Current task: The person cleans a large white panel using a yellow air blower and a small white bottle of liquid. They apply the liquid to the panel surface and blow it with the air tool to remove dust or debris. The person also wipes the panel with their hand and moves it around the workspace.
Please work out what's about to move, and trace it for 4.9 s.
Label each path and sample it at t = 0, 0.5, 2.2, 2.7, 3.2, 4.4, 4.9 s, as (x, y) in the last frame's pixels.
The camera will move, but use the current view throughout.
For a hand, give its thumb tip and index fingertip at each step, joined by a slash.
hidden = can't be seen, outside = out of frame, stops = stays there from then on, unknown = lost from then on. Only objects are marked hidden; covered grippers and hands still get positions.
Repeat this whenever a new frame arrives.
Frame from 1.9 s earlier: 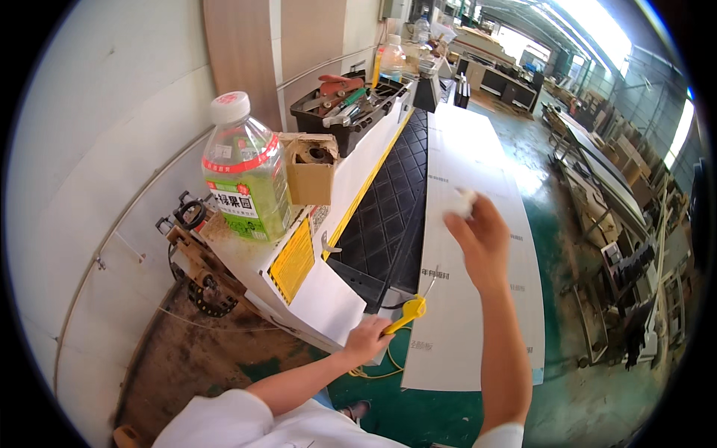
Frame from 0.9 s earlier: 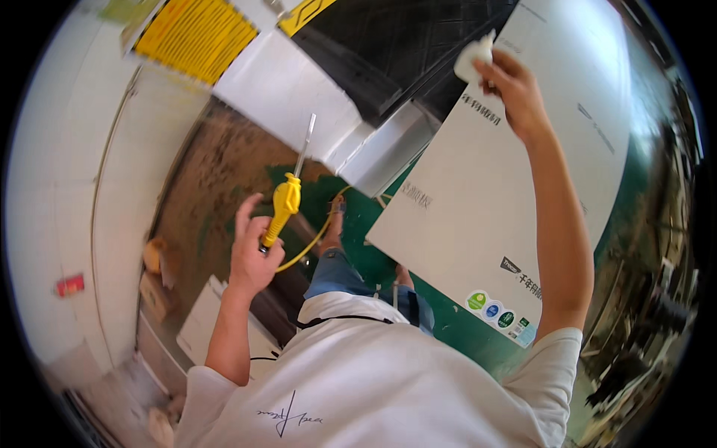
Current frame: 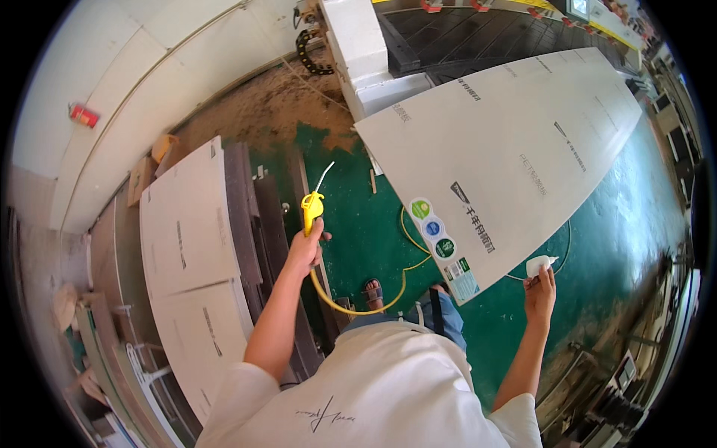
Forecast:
yellow air blow gun: (311, 208) (379, 279) (541, 119) (488, 162) (411, 194) (441, 132) (399, 110)
small white bottle: (539, 267) (576, 261) outside stops
left hand: (322, 222)/(322, 236) (384, 281)/(397, 281) (554, 117)/(555, 132) (505, 155)/(509, 176) (393, 293)/(398, 295) (360, 133)/(383, 128) (366, 137)/(389, 139)
right hand: (543, 267)/(541, 260) (582, 262)/(578, 256) (568, 85)/(542, 78) (508, 171)/(487, 166) (433, 212)/(420, 192) (438, 144)/(439, 141) (405, 120)/(401, 115)

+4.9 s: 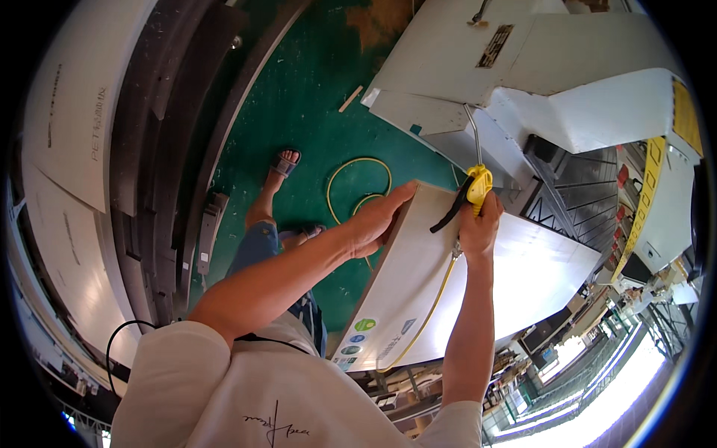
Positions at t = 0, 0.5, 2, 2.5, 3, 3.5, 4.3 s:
yellow air blow gun: (477, 186) (478, 190) (450, 173) (468, 169) (513, 286) (491, 273) (482, 284)
left hand: (412, 182)/(427, 204) (414, 187)/(418, 216) (419, 206)/(422, 222) (422, 216)/(414, 183) (432, 182)/(406, 170) (429, 136)/(379, 131) (388, 151)/(348, 154)
right hand: (466, 204)/(470, 194) (465, 208)/(464, 197) (425, 197)/(436, 191) (452, 186)/(451, 172) (503, 277)/(506, 269) (479, 280)/(475, 275) (483, 300)/(475, 293)

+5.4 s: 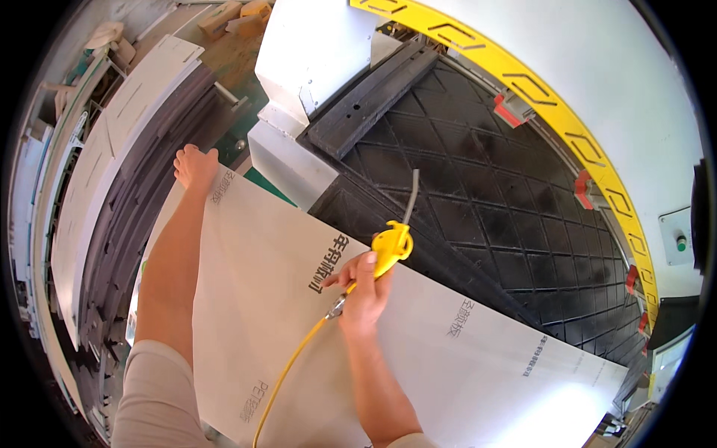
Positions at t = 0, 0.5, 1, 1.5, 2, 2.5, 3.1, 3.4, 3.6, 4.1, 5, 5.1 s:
yellow air blow gun: (391, 246) (387, 239) (384, 151) (400, 46) (421, 43) (416, 54) (404, 135) (312, 309) (276, 355) (295, 329) (294, 334) (291, 336)
left hand: (210, 153)/(193, 148) (208, 152)/(203, 143) (213, 151)/(216, 151) (216, 154)/(220, 158) (219, 151)/(224, 154) (220, 149)/(225, 154) (225, 146)/(228, 145) (226, 146)/(229, 148) (229, 144)/(230, 146) (242, 160)/(242, 153) (218, 152)/(227, 159) (218, 153)/(226, 160)
right hand: (372, 254)/(369, 249) (351, 261)/(372, 225) (362, 170)/(380, 146) (392, 51)/(405, 43) (411, 52)/(424, 44) (416, 72)/(428, 53) (388, 162)/(421, 137) (285, 322)/(300, 303) (252, 357)/(271, 339) (271, 333)/(281, 324) stops

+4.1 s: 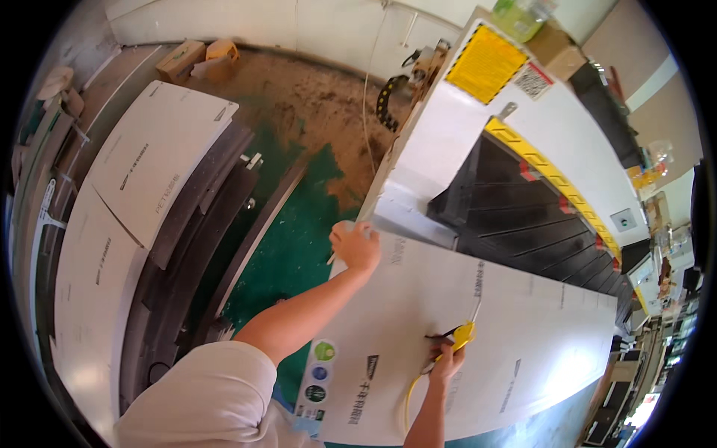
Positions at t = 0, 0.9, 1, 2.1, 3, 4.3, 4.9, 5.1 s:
yellow air blow gun: (462, 335) (459, 340) (459, 342) (435, 76) (419, 99) (418, 100) (407, 108) (408, 112)
left hand: (371, 233)/(366, 227) (344, 229)/(364, 235) (344, 230)/(364, 237) (335, 231)/(353, 242) (343, 246)/(349, 255) (339, 251)/(350, 258) (344, 247)/(361, 254) (342, 252)/(361, 258)
right hand: (444, 348)/(446, 339) (441, 347)/(444, 342) (441, 348)/(444, 342) (420, 76)/(429, 83) (408, 98)/(417, 106) (407, 99)/(415, 106) (397, 107)/(404, 115) (396, 109)/(405, 117)

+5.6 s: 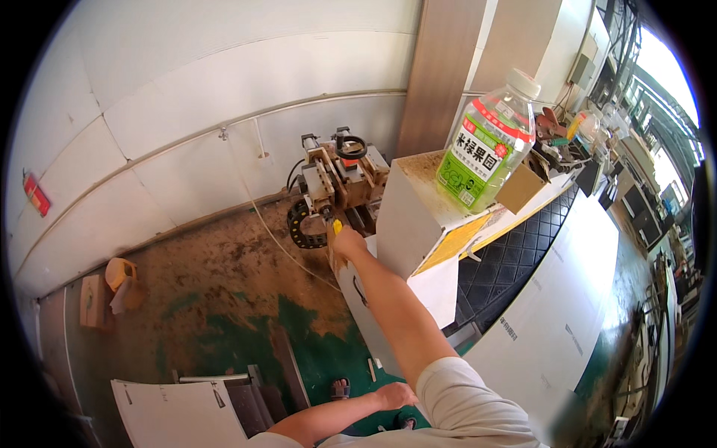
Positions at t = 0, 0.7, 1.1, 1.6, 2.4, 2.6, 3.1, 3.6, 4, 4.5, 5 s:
yellow air blow gun: (337, 227) (337, 222) (337, 220) (336, 222) (335, 217) (337, 215) (335, 215) (333, 212) (334, 211) (335, 213) (350, 231)
right hand: (336, 239)/(345, 232) (342, 236)/(346, 229) (343, 236)/(347, 229) (344, 235)/(346, 224) (344, 231)/(348, 227) (346, 229)/(349, 225) (346, 231)/(348, 230) (345, 229)/(347, 227) (347, 227)/(348, 226) (347, 227)/(348, 224) (354, 238)/(357, 234)

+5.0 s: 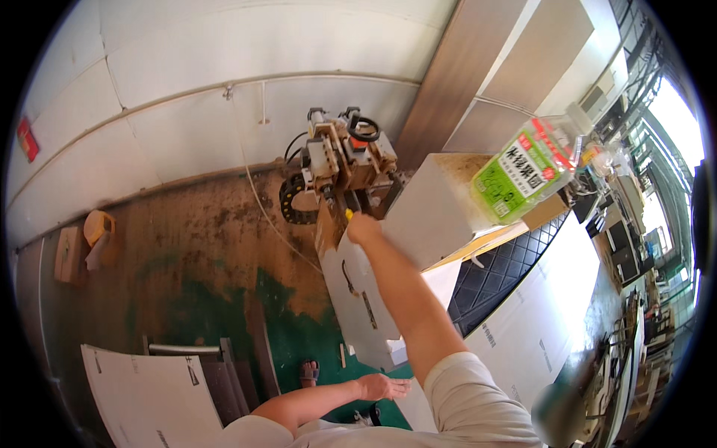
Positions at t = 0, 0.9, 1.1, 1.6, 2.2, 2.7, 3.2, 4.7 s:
yellow air blow gun: (350, 215) (357, 205) (356, 201) (374, 310) (462, 435) (456, 442) (503, 406) (546, 339)
left hand: (388, 398)/(401, 394) (389, 391)/(396, 389) (384, 388)/(393, 387) (384, 392)/(398, 385) (382, 389)/(398, 387) (374, 386)/(361, 376) (392, 368)/(369, 384) (366, 374)/(349, 393)
right hand: (353, 223)/(356, 220) (354, 214)/(364, 211) (349, 212)/(359, 209) (364, 322)/(374, 311) (459, 447)/(459, 439) outside/(458, 446) (496, 415)/(495, 406) (544, 346)/(538, 345)

